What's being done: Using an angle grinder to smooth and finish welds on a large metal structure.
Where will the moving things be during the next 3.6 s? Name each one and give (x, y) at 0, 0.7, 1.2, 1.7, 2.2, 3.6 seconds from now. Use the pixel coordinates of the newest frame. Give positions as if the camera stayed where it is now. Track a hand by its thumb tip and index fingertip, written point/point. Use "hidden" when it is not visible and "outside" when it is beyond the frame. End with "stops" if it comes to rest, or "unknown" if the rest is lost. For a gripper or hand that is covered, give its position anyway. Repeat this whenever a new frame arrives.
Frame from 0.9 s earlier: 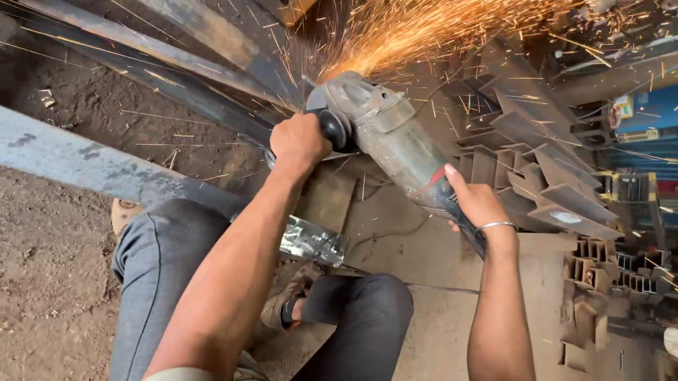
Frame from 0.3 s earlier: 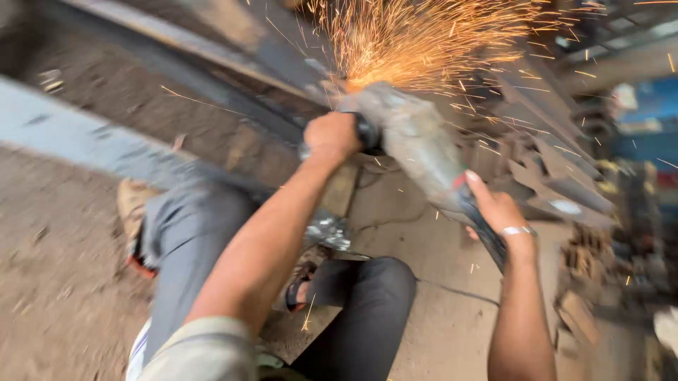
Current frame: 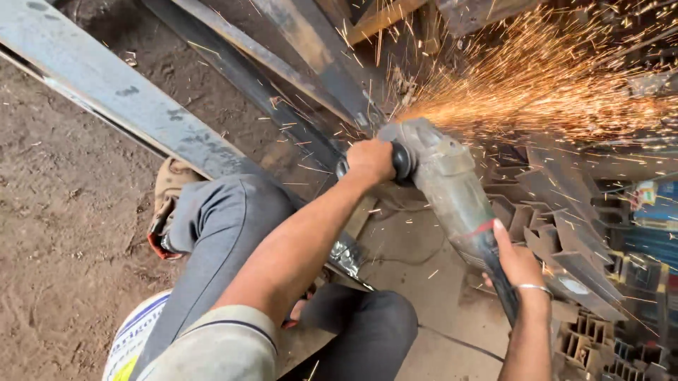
left hand: (387, 173)/(383, 163) (392, 167)/(387, 157) (392, 166)/(386, 155) (390, 166)/(384, 156) (390, 164)/(383, 154) (387, 158)/(380, 148)
right hand: (498, 224)/(487, 263) (506, 216)/(496, 256) (503, 218)/(492, 254) (499, 222)/(485, 258) (506, 224)/(493, 260) (491, 216)/(476, 250)

